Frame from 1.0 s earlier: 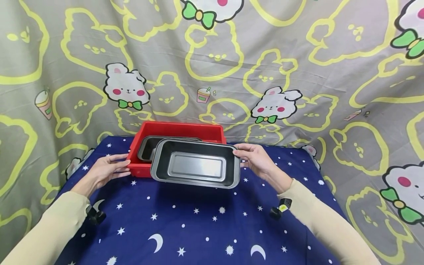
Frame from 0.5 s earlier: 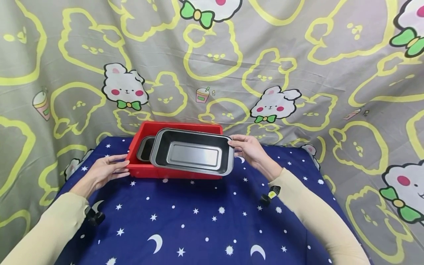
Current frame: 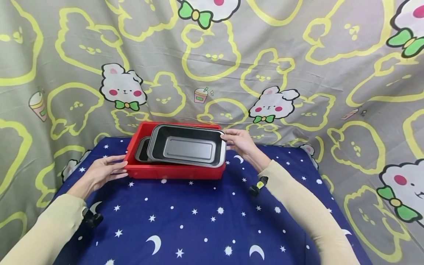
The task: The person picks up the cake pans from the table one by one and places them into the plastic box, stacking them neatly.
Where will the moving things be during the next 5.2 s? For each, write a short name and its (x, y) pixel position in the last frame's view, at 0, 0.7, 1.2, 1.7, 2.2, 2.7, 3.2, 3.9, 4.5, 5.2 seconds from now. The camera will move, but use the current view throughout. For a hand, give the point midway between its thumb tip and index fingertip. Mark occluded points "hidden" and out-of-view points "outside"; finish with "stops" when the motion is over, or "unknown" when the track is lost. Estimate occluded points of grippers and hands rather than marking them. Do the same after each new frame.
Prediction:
dark metal rectangular cake pan: (187, 146) (178, 145) (175, 145) (172, 147) (169, 146) (169, 148) stops
left hand: (126, 160) (127, 161) (127, 160) (127, 160) (127, 160) (126, 161) (125, 160) (126, 161) (126, 160) (117, 152)
right hand: (221, 135) (210, 133) (204, 133) (200, 134) (197, 134) (197, 135) (198, 136) (201, 138) (203, 141) (217, 142)

